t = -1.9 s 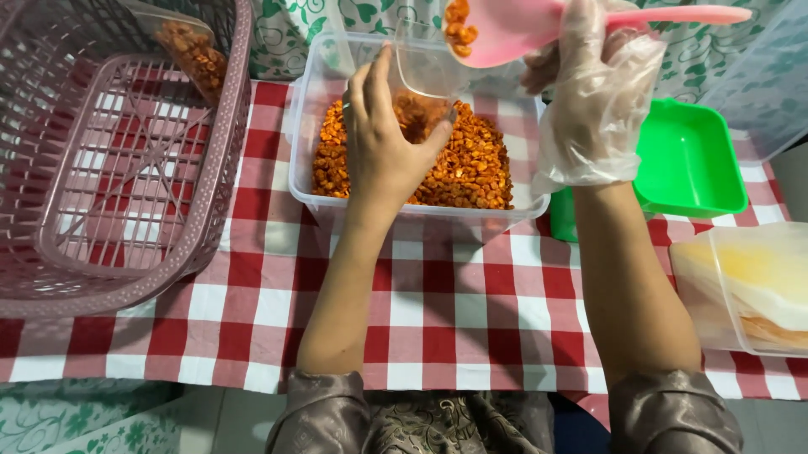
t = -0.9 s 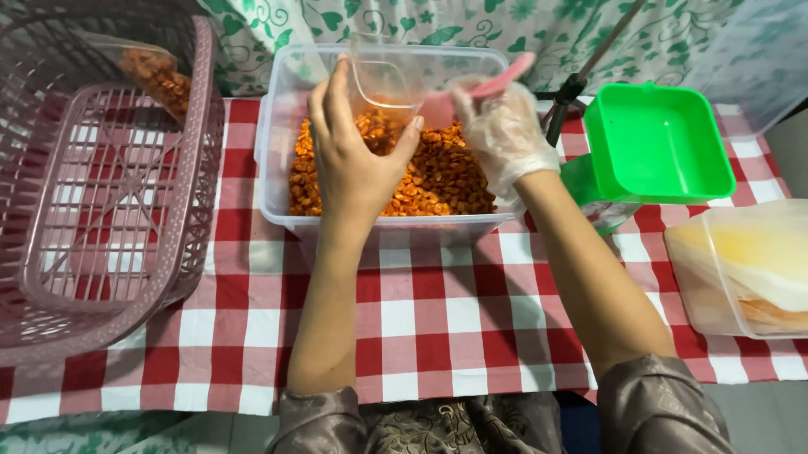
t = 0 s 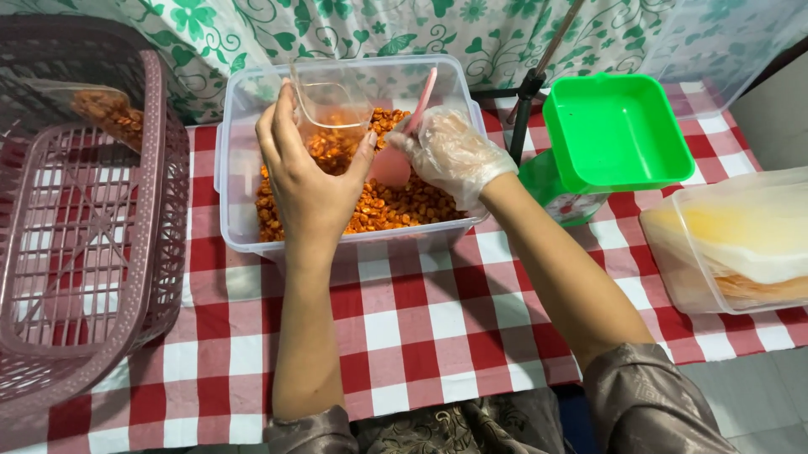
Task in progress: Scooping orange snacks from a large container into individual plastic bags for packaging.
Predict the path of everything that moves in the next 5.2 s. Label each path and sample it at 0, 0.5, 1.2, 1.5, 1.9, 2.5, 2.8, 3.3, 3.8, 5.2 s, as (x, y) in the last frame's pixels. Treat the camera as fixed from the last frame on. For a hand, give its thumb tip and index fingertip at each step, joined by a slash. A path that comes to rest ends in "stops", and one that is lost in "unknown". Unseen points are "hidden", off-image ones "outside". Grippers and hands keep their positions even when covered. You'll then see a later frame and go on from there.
pink plastic scoop: (405, 136) (402, 143) (403, 142) (404, 144) (400, 144) (406, 138) (415, 122) (466, 31) (400, 68) (401, 141)
right hand: (390, 136)/(404, 154) (386, 142)/(389, 152) (387, 138)/(408, 162) (388, 135)/(399, 159) (386, 135)/(403, 162) (395, 129)/(416, 159) (405, 101)/(408, 136) outside/(459, 64) (362, 70)/(371, 48) (383, 136)/(403, 151)

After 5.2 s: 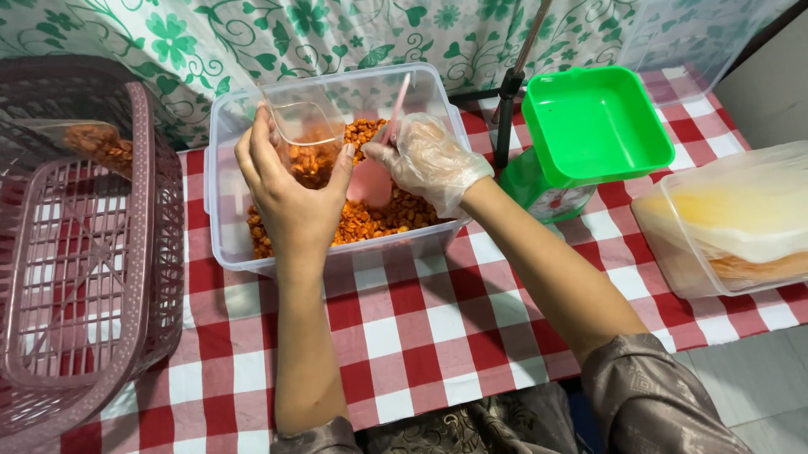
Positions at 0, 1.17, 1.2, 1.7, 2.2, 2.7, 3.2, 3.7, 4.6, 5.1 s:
right hand: (364, 147)/(386, 159) (367, 151)/(395, 172) (367, 150)/(400, 170) (369, 151)/(397, 164) (368, 155)/(392, 173) (369, 155)/(395, 170) (364, 161)/(394, 179) (368, 154)/(393, 166) (364, 159)/(394, 178) (365, 159)/(399, 176)

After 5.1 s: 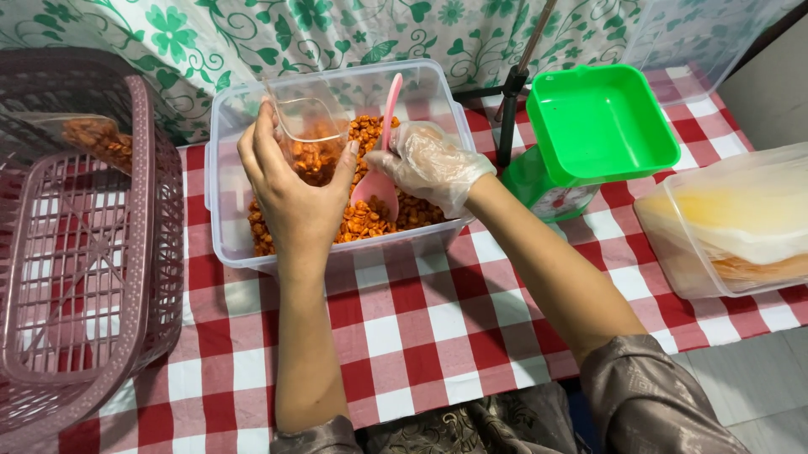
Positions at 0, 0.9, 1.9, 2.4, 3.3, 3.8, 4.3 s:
pink plastic scoop: (383, 158) (384, 154) (384, 155) (388, 142) (454, 28) (408, 31) (369, 44)
right hand: (368, 155)/(402, 172) (376, 152)/(407, 170) (372, 154)/(395, 196) (376, 135)/(406, 153) (452, 2)/(442, 57) (409, 3)/(396, 44) (365, 14)/(368, 51)

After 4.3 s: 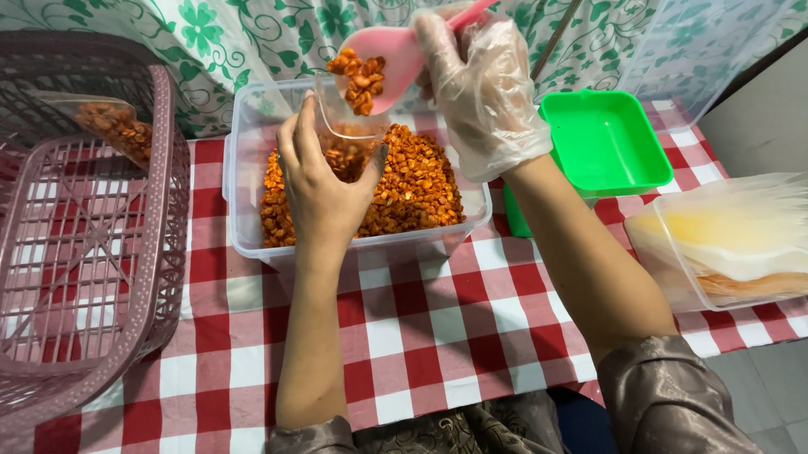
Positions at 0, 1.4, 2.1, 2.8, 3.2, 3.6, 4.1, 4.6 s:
pink plastic scoop: (419, 45) (414, 151) stops
right hand: (422, 17)/(414, 52) (400, 159)/(398, 163) (411, 151)/(419, 165) (401, 148)/(425, 168) (400, 148)/(419, 167) (399, 150)/(414, 168) (398, 154)/(420, 175) (402, 150)/(427, 175)

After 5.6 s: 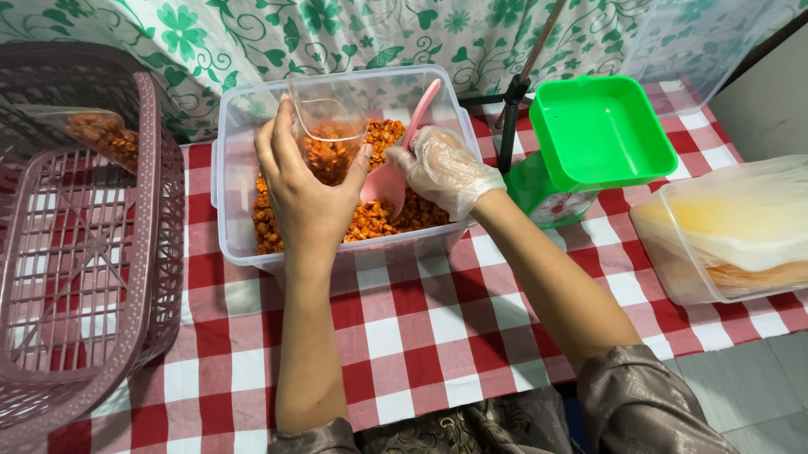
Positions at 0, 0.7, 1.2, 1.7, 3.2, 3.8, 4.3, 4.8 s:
pink plastic scoop: (398, 156) (398, 156) (397, 156) (402, 148) (433, 122) (427, 174) (433, 171) (426, 160)
clear plastic snack bag: (331, 131) (331, 131) (330, 131) (329, 133) (322, 132) (315, 136) (508, 0) (667, 80)
left hand: (362, 152)/(286, 101) (362, 154)/(286, 102) (361, 154)/(286, 101) (361, 154)/(286, 102) (357, 145)/(275, 104) (358, 134)/(272, 94) outside (725, 59)/(668, 38)
right hand: (389, 149)/(418, 173) (386, 151)/(417, 175) (382, 151)/(404, 178) (390, 138)/(400, 165) (485, 161)/(434, 127) (411, 178)/(408, 171) (416, 175)/(441, 196) (440, 197)/(463, 215)

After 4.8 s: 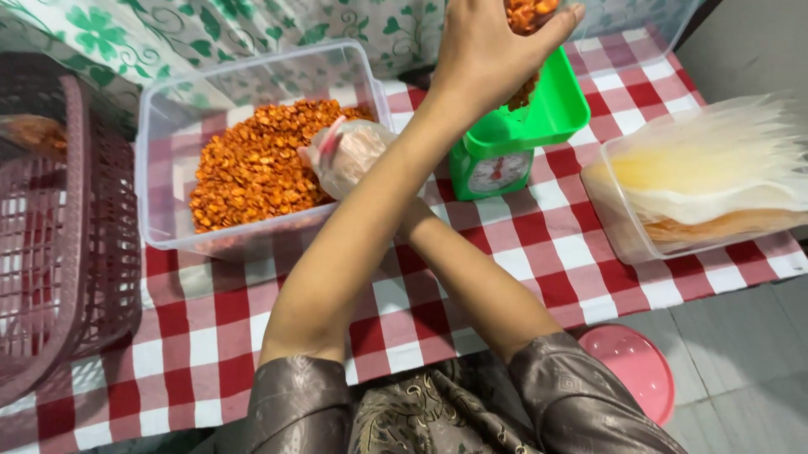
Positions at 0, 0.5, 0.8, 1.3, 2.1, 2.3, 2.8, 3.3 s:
pink plastic scoop: (324, 143) (321, 146) (322, 146) (320, 144) (322, 154) (323, 155) (280, 125) (278, 145)
clear plastic snack bag: (526, 38) (532, 59) (533, 60) (533, 48) (265, 60) (158, 91) (152, 151) (146, 148)
left hand: (572, 9)/outside (571, 49)/(530, 50) (574, 58)/(528, 54) (568, 66)/(528, 23) (264, 8)/outside (176, 55)/(48, 20) (175, 150)/(102, 132) (188, 156)/(106, 121)
right hand: (343, 178)/(371, 195) (428, 214)/(449, 226) (437, 223)/(458, 234) (445, 224)/(467, 233) (303, 159)/(339, 167) (308, 152)/(327, 163) (268, 126)/(290, 142) (290, 127)/(293, 118)

